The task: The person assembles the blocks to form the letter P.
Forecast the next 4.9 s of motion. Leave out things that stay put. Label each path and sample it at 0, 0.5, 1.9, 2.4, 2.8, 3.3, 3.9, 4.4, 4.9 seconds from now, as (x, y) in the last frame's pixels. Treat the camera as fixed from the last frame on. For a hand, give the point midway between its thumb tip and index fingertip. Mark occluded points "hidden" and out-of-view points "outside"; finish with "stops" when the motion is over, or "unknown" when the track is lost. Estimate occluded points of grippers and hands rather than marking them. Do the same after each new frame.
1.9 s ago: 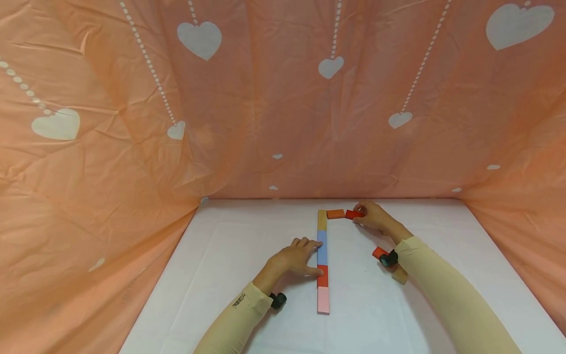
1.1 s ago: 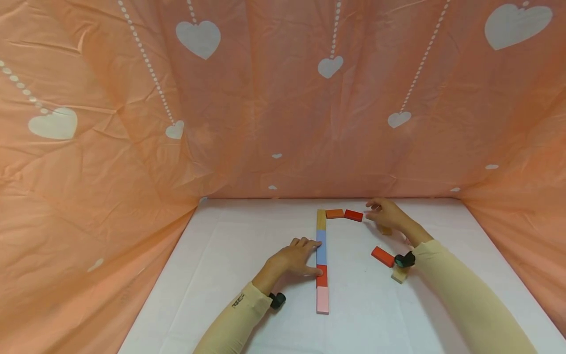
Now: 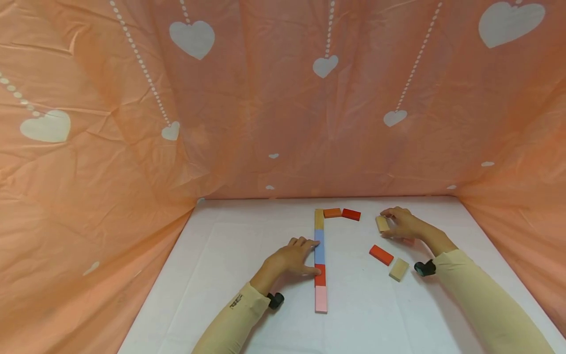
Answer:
tan wooden block: (383, 224) (378, 225) (366, 225) stops
right hand: (378, 226) (376, 226) (362, 227) (362, 227) (362, 226) (374, 225) (398, 234) (407, 241) (403, 240)

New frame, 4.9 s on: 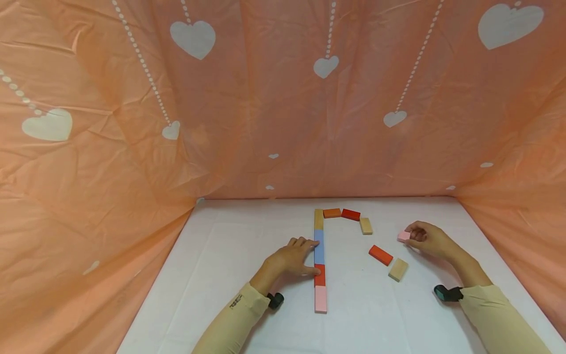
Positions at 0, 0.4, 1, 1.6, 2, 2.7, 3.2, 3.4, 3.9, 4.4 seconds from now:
small pink block: (404, 236) (389, 232) (366, 230) (338, 235) (331, 239) stops
right hand: (403, 240) (386, 236) (364, 232) (338, 238) (329, 240) (326, 240) (328, 239) (334, 237) (357, 241) (371, 251)

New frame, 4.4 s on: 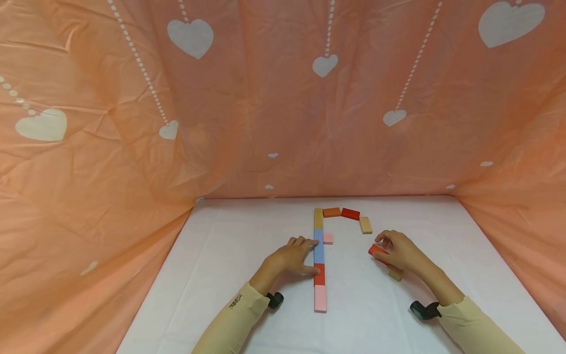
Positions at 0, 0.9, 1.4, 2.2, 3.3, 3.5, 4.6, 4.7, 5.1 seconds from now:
bright red block: (378, 253) (377, 251) (363, 245) (346, 239) stops
right hand: (371, 251) (371, 254) (357, 247) (341, 241) (338, 241) (337, 241) (367, 244) (371, 247) (382, 258)

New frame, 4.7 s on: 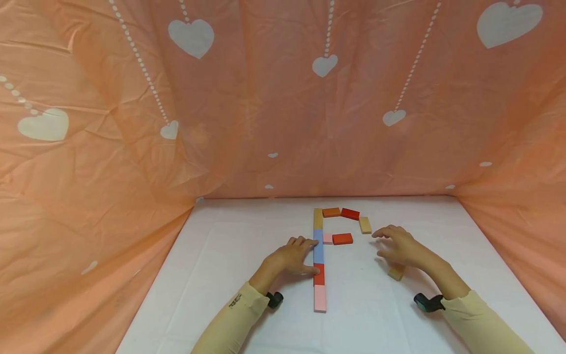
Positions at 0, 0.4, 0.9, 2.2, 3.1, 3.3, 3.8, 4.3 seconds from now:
tan wooden block: (396, 271) (396, 271) (397, 270) (377, 250) (361, 239) stops
right hand: (371, 247) (382, 258) (389, 271) (372, 253) (357, 242) stops

